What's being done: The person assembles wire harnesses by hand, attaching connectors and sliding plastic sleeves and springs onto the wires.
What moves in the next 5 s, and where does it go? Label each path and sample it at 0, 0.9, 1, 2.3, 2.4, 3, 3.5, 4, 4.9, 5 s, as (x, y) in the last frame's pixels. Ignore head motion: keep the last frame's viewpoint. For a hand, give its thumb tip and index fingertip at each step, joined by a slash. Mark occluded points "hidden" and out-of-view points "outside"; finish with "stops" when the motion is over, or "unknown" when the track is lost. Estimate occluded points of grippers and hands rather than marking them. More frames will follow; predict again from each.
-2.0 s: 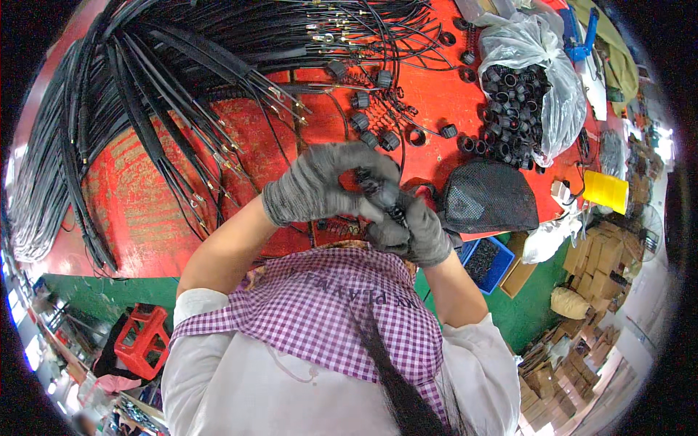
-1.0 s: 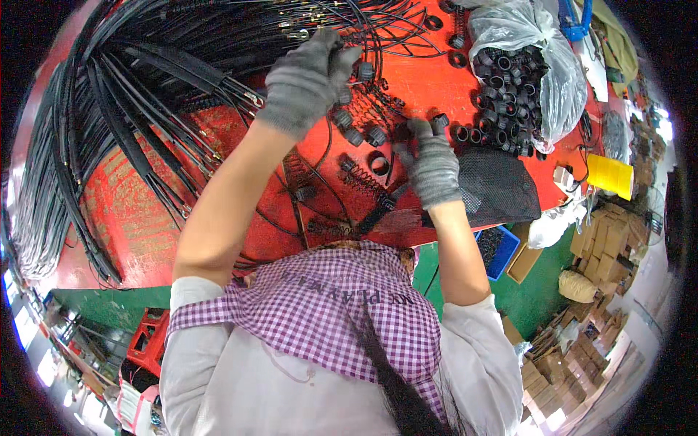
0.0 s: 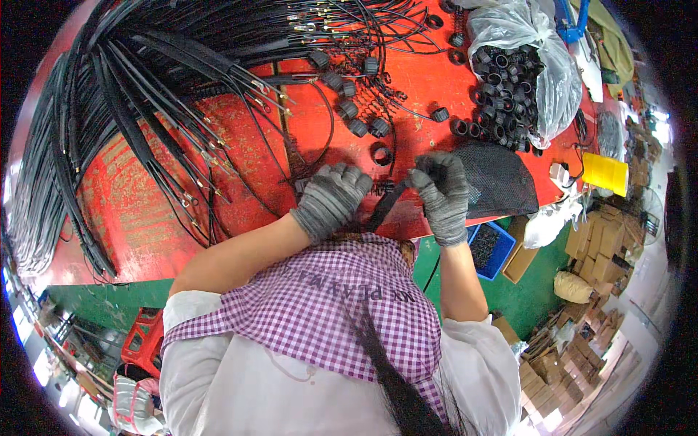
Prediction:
black ribbed plastic cap: (433, 172) (418, 168) (418, 172) (362, 188) (364, 183) hidden hidden hidden hidden hidden
black ribbed plastic cap: (440, 114) (440, 114) (440, 114) (440, 114) (440, 114) (440, 114) (438, 115) (407, 189) (383, 196) (380, 197)
black coil spring: (381, 187) (390, 175) (391, 175) (389, 189) (389, 184) (376, 196) hidden hidden hidden hidden
left hand: (358, 197)/(361, 182) (372, 206)/(361, 186) (371, 202)/(358, 180) (366, 189)/(367, 156) (360, 174)/(364, 154) (362, 207)/(360, 214) (339, 73)/(324, 46) (346, 194)/(346, 171) (377, 256)/(379, 218) (374, 257)/(380, 218)
right hand: (415, 176)/(429, 162) (435, 139)/(430, 138) (426, 142)/(423, 141) (365, 212)/(364, 171) (363, 216)/(364, 170) (392, 219)/(406, 189) (435, 121)/(447, 107) (409, 201)/(406, 174) (377, 227)/(365, 227) (380, 220)/(364, 225)

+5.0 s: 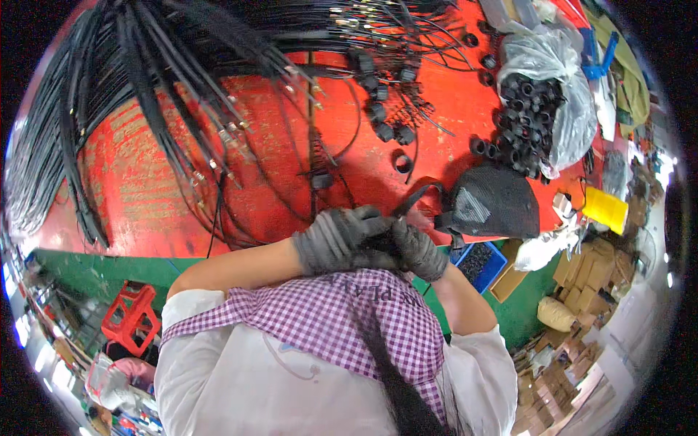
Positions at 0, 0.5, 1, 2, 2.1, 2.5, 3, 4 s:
black ribbed plastic cap: (404, 204) (390, 207) (398, 201) hidden hidden hidden hidden hidden
black ribbed plastic cap: hidden hidden hidden hidden hidden (453, 198) (412, 176) (432, 102)
black coil spring: hidden hidden hidden hidden hidden (351, 191) (343, 167) (431, 76)
left hand: (383, 261)/(393, 224) (402, 229)/(398, 203) (393, 226)/(397, 205) (347, 225)/(350, 217) (351, 214)/(354, 207) (368, 161)/(375, 153) (347, 149)/(363, 138) (352, 179)/(357, 164)
right hand: (389, 225)/(372, 227) (396, 220)/(407, 187) (416, 216)/(419, 199) (528, 100)/(529, 87) (527, 104)/(511, 88) (473, 160)/(452, 145) (431, 161)/(405, 132) (405, 179)/(420, 154)

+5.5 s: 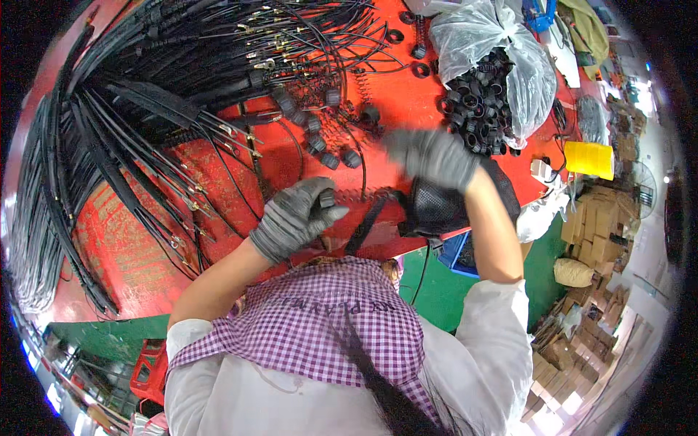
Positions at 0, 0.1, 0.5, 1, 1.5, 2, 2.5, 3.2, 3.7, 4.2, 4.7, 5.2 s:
black ribbed plastic cap: hidden hidden hidden hidden (346, 119) (308, 173) (320, 193) (352, 199) hidden hidden hidden hidden
black coil spring: (349, 197) (342, 194) (330, 180) (313, 159) (296, 155) hidden hidden hidden hidden hidden hidden hidden
left hand: (338, 216)/(330, 196) (325, 211)/(319, 188) (314, 201)/(311, 176) (327, 170)/(322, 146) (296, 175)/(294, 154) (289, 186)/(297, 185) (303, 209)/(305, 195) (354, 217)/(354, 211) (351, 205)/(329, 189) (380, 81)/(387, 67) (397, 85)/(401, 79) (312, 104)/(340, 138)
right hand: (396, 157)/(390, 141) (416, 72)/(420, 68) (411, 35)/(423, 18) (384, 82)/(376, 64) (351, 129)/(339, 102) (329, 190)/(299, 168) (330, 223)/(310, 205) (350, 238)/(344, 191) (436, 117)/(434, 105) (486, 70)/(493, 55) (473, 158)/(477, 140) (373, 194)/(364, 178)

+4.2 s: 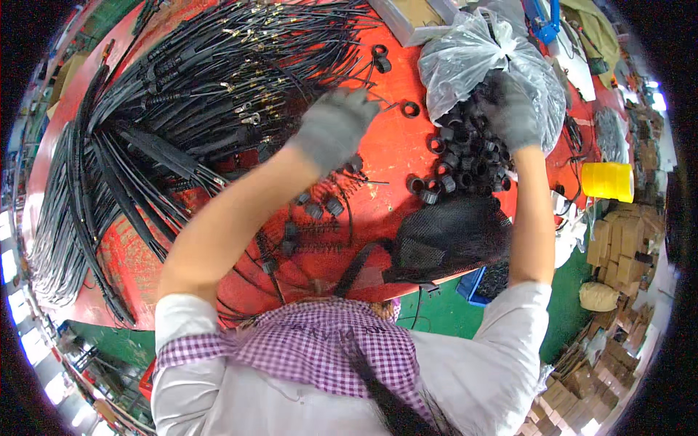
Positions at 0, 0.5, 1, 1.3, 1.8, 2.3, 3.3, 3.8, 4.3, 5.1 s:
left hand: (363, 126)/(370, 109) (378, 130)/(384, 122) (285, 162)/(315, 192) (296, 227)/(302, 200) (292, 252)/(287, 228) (276, 259)/(280, 257) (272, 232)/(268, 219) (314, 213)/(314, 200) (347, 227)/(349, 216) (394, 169)/(392, 142)
right hand: (482, 98)/(489, 79) (449, 211)/(456, 188) (345, 249)/(329, 237) (318, 282)/(296, 272) (301, 284)/(294, 267) (290, 278)/(285, 246) (462, 118)/(473, 106) (486, 128)/(491, 117) (505, 158)/(516, 162) (404, 211)/(411, 191)

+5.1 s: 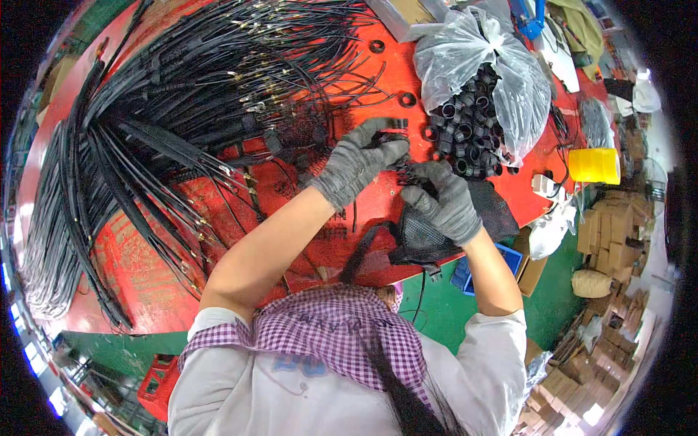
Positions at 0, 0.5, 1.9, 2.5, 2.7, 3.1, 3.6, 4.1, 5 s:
black ribbed plastic cap: hidden hidden hidden hidden (339, 202) (317, 206) (290, 216) (300, 235) (319, 230)
black coil spring: hidden hidden hidden (299, 222) (297, 217) (235, 209) (263, 210) hidden hidden
left hand: (402, 151)/(397, 127) (367, 210)/(376, 195) (335, 291)/(339, 269) (305, 243)/(303, 214) (293, 243)/(297, 218) (257, 213)/(263, 204) (277, 213)/(251, 185) (283, 226)/(277, 208) (270, 224)/(276, 213)
right hand: (411, 191)/(416, 173) (377, 146)/(393, 149) (372, 208)/(387, 215) (389, 192)/(383, 169) (334, 219)/(327, 189) (316, 232)/(311, 192) (293, 237)/(281, 201) (312, 242)/(292, 229) (313, 246)/(312, 222)

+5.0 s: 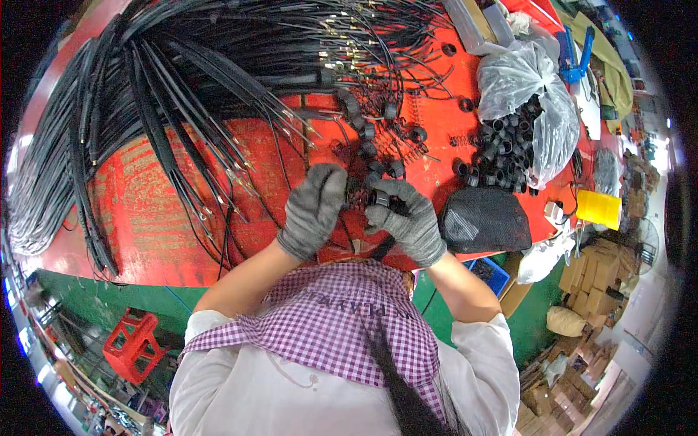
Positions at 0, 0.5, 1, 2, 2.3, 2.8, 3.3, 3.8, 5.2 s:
black ribbed plastic cap: (380, 201) (370, 219) (368, 209) (363, 186) (367, 193) (363, 207) (358, 210) hidden hidden
black coil spring: (356, 196) (348, 199) (345, 196) (338, 189) (340, 194) (383, 209) (394, 217) hidden hidden
left hand: (337, 182)/(339, 174) (334, 195)/(335, 191) (322, 196)/(320, 191) (332, 169)/(341, 196) (336, 178)/(345, 202) (353, 215)/(359, 188) (373, 224)/(372, 210) (341, 207)/(353, 189) (402, 216)/(407, 184)
right hand: (372, 215)/(371, 191) (367, 225)/(368, 203) (357, 226)/(350, 210) (372, 204)/(364, 169) (376, 216)/(367, 182) (369, 230)/(366, 189) (389, 239)/(399, 210) (468, 145)/(467, 129) (410, 214)/(414, 185)

